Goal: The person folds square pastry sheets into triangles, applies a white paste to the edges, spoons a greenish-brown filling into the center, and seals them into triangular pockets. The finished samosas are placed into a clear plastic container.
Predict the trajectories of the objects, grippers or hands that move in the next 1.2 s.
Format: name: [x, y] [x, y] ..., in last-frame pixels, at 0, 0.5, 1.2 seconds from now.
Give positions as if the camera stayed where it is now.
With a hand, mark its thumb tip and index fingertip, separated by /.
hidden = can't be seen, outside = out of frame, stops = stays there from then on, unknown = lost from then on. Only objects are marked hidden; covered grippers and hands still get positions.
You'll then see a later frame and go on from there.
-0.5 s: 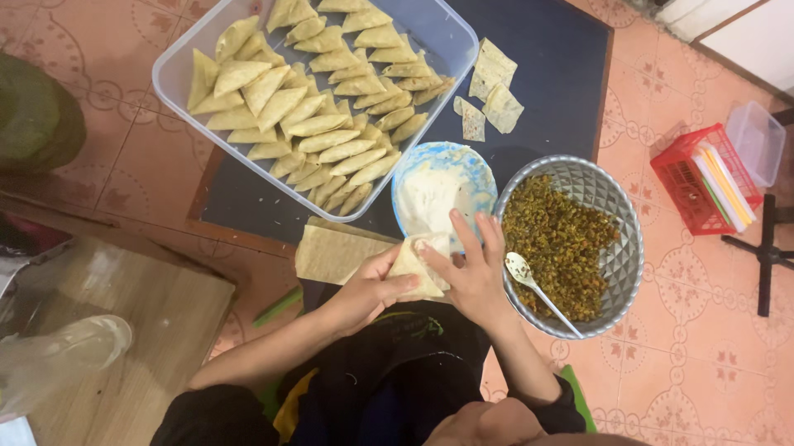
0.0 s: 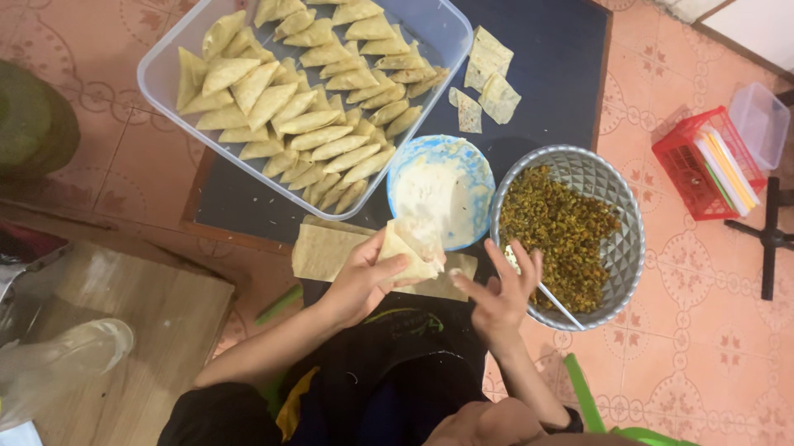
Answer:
triangular pastry samosa: [411, 253] [417, 258] [369, 201]
left hand: [406, 262]/[418, 228] [413, 258]/[429, 219] [369, 213]/[366, 191]
right hand: [491, 278]/[460, 272] [417, 273]/[448, 270] [453, 269]/[480, 232]

